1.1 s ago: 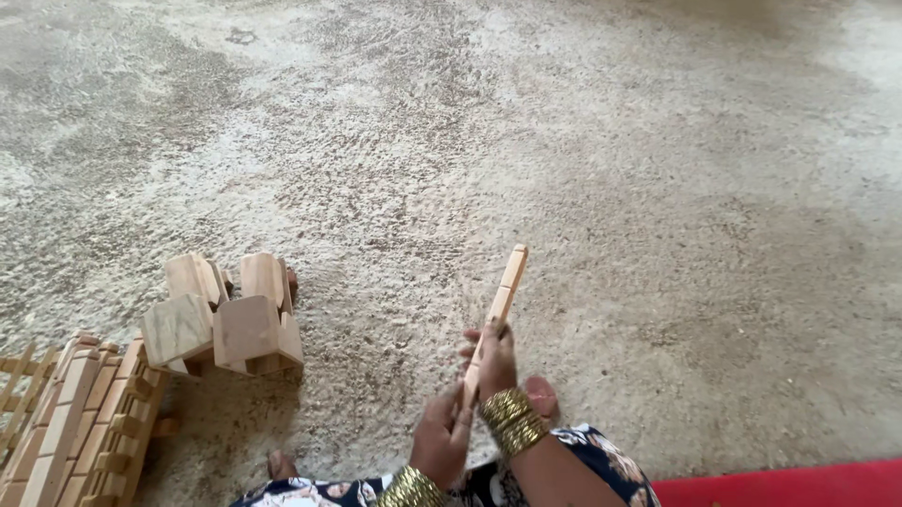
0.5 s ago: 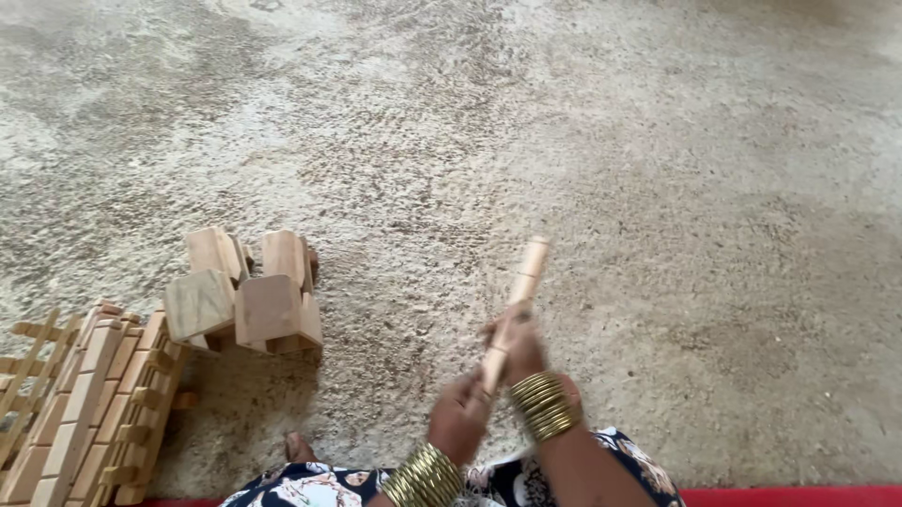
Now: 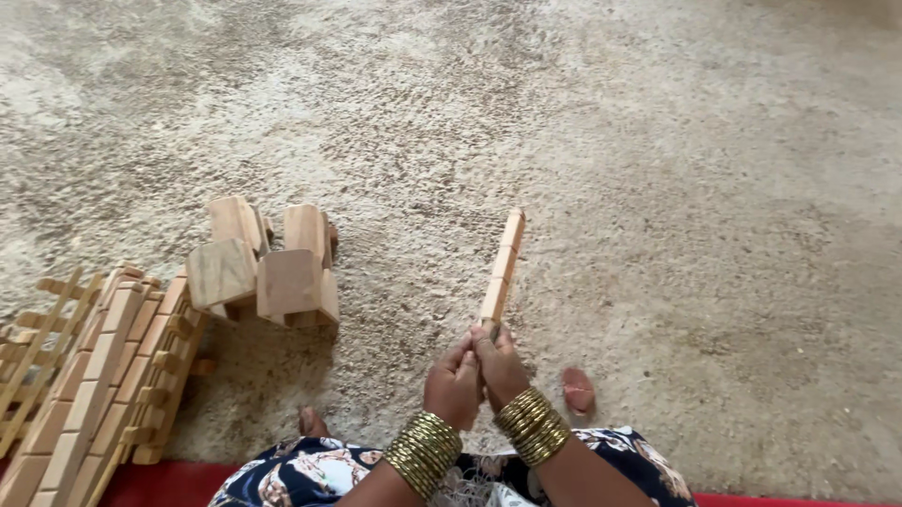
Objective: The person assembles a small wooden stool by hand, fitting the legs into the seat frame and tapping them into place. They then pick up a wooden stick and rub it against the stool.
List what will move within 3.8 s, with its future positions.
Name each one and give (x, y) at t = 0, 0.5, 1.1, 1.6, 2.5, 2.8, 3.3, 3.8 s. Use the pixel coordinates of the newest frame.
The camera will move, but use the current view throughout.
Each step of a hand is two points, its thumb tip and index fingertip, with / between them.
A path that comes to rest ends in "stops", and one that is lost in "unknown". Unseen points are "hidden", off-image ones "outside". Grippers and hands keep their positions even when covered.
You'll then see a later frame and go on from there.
long notched wooden stick: (496, 296) (569, 341) (547, 338) (478, 308) (550, 366) (546, 358) (541, 360) (487, 307)
small piece of sandpaper: (490, 328) (606, 292) (567, 296) (480, 339) hidden hidden hidden (491, 319)
left hand: (475, 351)/(483, 334) (535, 421)/(532, 399) (530, 413)/(528, 412) (477, 351)/(481, 367) (527, 458)/(521, 410) (513, 455)/(515, 399) (524, 459)/(526, 422) (492, 360)/(480, 336)
right hand: (481, 321)/(473, 320) (596, 277)/(590, 283) (563, 288)/(543, 303) (456, 342)/(456, 333) (578, 284)/(577, 283) (579, 273)/(569, 277) (553, 286)/(547, 288) (468, 315)/(463, 307)

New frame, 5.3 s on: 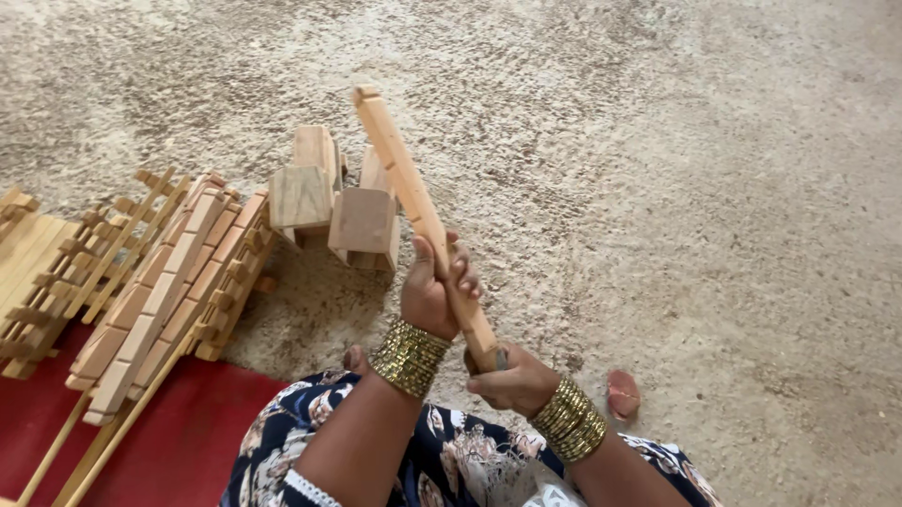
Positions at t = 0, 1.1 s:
long notched wooden stick: (428, 230) (490, 247)
small piece of sandpaper: (495, 361) (529, 333)
left hand: (414, 239)/(451, 240) (471, 262)/(495, 272)
right hand: (466, 384)/(472, 375) (532, 285)/(511, 299)

